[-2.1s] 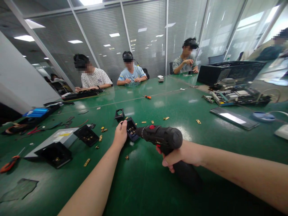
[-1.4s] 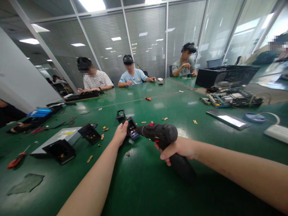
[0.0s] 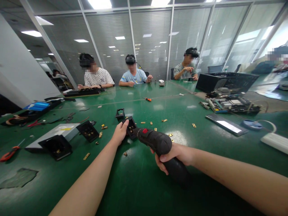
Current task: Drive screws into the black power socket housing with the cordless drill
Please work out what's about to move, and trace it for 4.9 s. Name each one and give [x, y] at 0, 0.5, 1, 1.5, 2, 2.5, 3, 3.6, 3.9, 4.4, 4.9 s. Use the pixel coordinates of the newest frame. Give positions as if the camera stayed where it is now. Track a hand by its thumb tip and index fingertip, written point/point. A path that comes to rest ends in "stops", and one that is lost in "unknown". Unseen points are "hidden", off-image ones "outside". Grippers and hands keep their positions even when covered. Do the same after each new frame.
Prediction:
right hand: [162, 162]/[154, 154] [165, 159]/[155, 155] [166, 160]/[154, 157] [167, 160]/[154, 157] [167, 158]/[154, 156] [167, 160]/[152, 157] [165, 163]/[152, 158] stops

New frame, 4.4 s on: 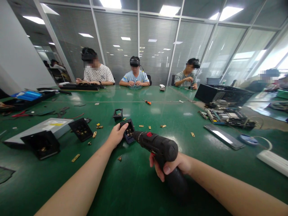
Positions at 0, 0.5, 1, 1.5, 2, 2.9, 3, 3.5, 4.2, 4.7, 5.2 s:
left hand: [128, 124]/[129, 126] [128, 124]/[129, 126] [128, 125]/[129, 126] [128, 127]/[128, 126] [127, 128]/[128, 127] [129, 128]/[128, 127] [129, 129]/[128, 126] [129, 128]/[128, 126] [129, 126]/[128, 125] [129, 125]/[128, 124] [123, 121]/[128, 125]
right hand: [165, 174]/[152, 167] [165, 174]/[151, 166] [166, 174]/[151, 166] [166, 174]/[151, 166] [166, 174]/[151, 167] [165, 174]/[151, 167] [165, 175]/[150, 167] [166, 170]/[153, 166] [167, 169]/[151, 165] [167, 169]/[152, 164] [168, 167]/[153, 163]

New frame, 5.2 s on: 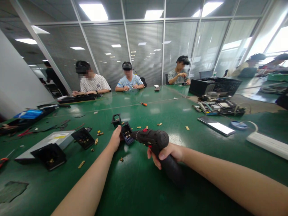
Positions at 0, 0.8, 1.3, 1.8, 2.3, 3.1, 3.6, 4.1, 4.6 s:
black and red cordless drill: [157, 143] [157, 141] [156, 142] [155, 144] [155, 147] [156, 146] [156, 146] [155, 146] [155, 148]
right hand: [162, 159]/[149, 158] [162, 156]/[150, 157] [162, 158]/[150, 158] [161, 161]/[149, 159] [160, 166]/[142, 160] [161, 162]/[148, 161] [162, 163]/[148, 162] [161, 165]/[146, 162] [159, 167]/[146, 163]

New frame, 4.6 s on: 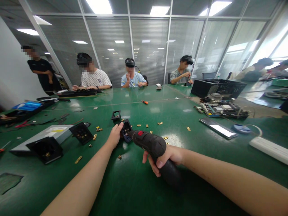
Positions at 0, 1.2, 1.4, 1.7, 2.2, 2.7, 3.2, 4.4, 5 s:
black and red cordless drill: [155, 148] [155, 146] [156, 146] [156, 146] [156, 146] [157, 145] [157, 145] [161, 141] [160, 145]
right hand: [159, 168]/[145, 162] [161, 165]/[147, 163] [162, 165]/[148, 162] [161, 164]/[147, 161] [161, 164]/[146, 160] [162, 164]/[145, 159] [162, 163]/[145, 158] [154, 155]/[150, 147] [150, 158]/[145, 144]

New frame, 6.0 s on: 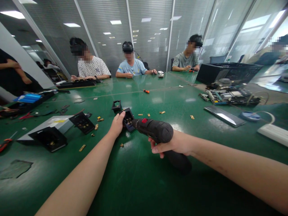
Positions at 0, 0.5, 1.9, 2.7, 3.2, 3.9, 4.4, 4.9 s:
black and red cordless drill: [160, 135] [160, 134] [157, 136] [158, 136] [159, 135] [159, 137] [159, 137] [156, 140]

